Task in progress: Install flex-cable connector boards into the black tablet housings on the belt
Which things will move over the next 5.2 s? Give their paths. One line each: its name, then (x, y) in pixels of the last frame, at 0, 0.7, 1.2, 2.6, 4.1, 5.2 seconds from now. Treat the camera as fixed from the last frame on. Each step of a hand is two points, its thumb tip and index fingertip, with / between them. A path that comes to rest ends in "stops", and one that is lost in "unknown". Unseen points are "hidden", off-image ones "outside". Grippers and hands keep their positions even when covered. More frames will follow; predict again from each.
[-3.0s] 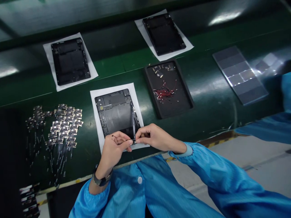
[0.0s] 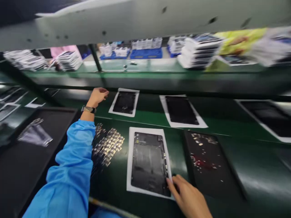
connector board with flex cable: hidden hidden (92, 131) hidden (150, 180) (151, 184)
left hand: (106, 93)/(106, 93) (93, 132)/(92, 131) (93, 131)/(90, 130) unknown
right hand: (167, 178)/(170, 189) (162, 179)/(158, 178) (163, 174)/(162, 172) (157, 182)/(155, 184) (157, 186)/(157, 190) (157, 186)/(157, 190)

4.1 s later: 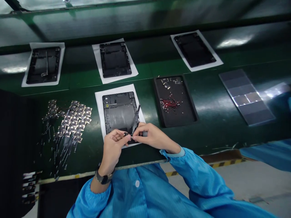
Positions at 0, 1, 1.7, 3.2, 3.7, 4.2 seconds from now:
black tablet housing on white sheet: (121, 115) (121, 115) (121, 115) (98, 80) (93, 61) (56, 65)
black tablet housing on white sheet: (115, 59) (115, 59) (115, 59) (125, 84) (125, 105) (124, 121)
connector board with flex cable: (128, 135) (130, 137) (123, 140) hidden (93, 68) (56, 77)
left hand: (133, 134)/(126, 135) (134, 136)/(126, 136) (125, 139)/(125, 138) (100, 38)/(96, 35) (85, 41)/(82, 39) (44, 106)/(48, 106)
right hand: (132, 137)/(133, 140) (133, 137)/(133, 140) (134, 104)/(133, 107) (143, 95)/(144, 104) unknown

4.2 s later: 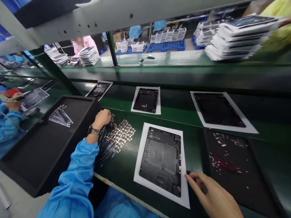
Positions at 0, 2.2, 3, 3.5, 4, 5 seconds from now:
connector board with flex cable: hidden (129, 136) (168, 175) (168, 174) (168, 175) (169, 179)
left hand: (109, 116)/(111, 116) (137, 146)/(130, 139) (172, 175)/(164, 170) (172, 175)/(162, 172) (172, 175)/(162, 173) (174, 180)/(164, 177)
right hand: (184, 176)/(187, 181) (177, 176)/(175, 177) (171, 178)/(170, 185) (172, 179)/(170, 184) (172, 179)/(170, 184) (171, 179)/(172, 186)

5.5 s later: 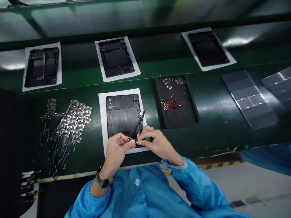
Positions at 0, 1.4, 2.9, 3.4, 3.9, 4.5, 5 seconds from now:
black tablet housing on white sheet: (124, 118) (124, 118) (108, 69) (99, 54) (78, 58) stops
black tablet housing on white sheet: (116, 58) (116, 58) (128, 103) (127, 115) (126, 124) stops
connector board with flex cable: (133, 140) (124, 142) hidden (100, 64) (77, 70) stops
connector board with flex cable: hidden hidden hidden hidden hidden (47, 118) (52, 113)
left hand: (137, 141)/(129, 142) (125, 140)/(124, 143) (103, 42)/(100, 39) (85, 42)/(84, 40) (37, 121)/(39, 116) (47, 116)/(46, 114) (53, 112)/(49, 113)
right hand: (135, 141)/(136, 144) (141, 107)/(138, 110) (147, 111)/(142, 116) unknown

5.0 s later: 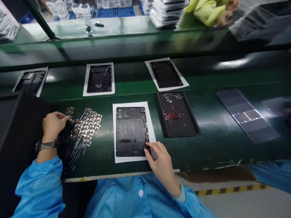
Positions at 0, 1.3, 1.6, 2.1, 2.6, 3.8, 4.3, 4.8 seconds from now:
connector board with flex cable: (68, 118) (61, 129) (101, 135) (107, 138) (119, 145) (141, 146) (141, 147) (140, 145)
left hand: (69, 117)/(66, 118) (64, 133)/(54, 129) (106, 137)/(100, 136) (112, 140)/(107, 135) (124, 144)/(122, 142) (141, 148)/(139, 147) (142, 150)/(139, 148) (137, 148)/(136, 150)
right hand: (147, 147)/(144, 143) (143, 143)/(141, 145) (143, 143)/(142, 143) (141, 144)/(141, 148) (144, 145)/(139, 144) (142, 151)/(141, 153) (141, 151)/(142, 154) (146, 145)/(143, 143)

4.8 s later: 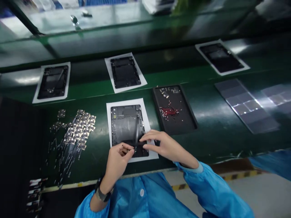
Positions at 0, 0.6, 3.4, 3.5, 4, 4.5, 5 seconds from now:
black tablet housing on white sheet: (129, 130) (130, 131) (67, 86) stops
black tablet housing on white sheet: (125, 72) (118, 73) (128, 130) stops
connector board with flex cable: (133, 148) (129, 141) (80, 92) stops
connector board with flex cable: hidden hidden hidden hidden (62, 125) (50, 127) outside
left hand: (134, 148)/(133, 150) (118, 107)/(117, 102) (96, 125)/(94, 123) (75, 119)/(73, 118) (61, 119)/(56, 124) (48, 126)/(51, 124) outside
right hand: (142, 144)/(139, 143) (132, 77)/(137, 75) (144, 147)/(144, 143) (142, 144)/(143, 141) (141, 138)/(142, 137) (137, 136)/(136, 136) (137, 142)/(135, 142)

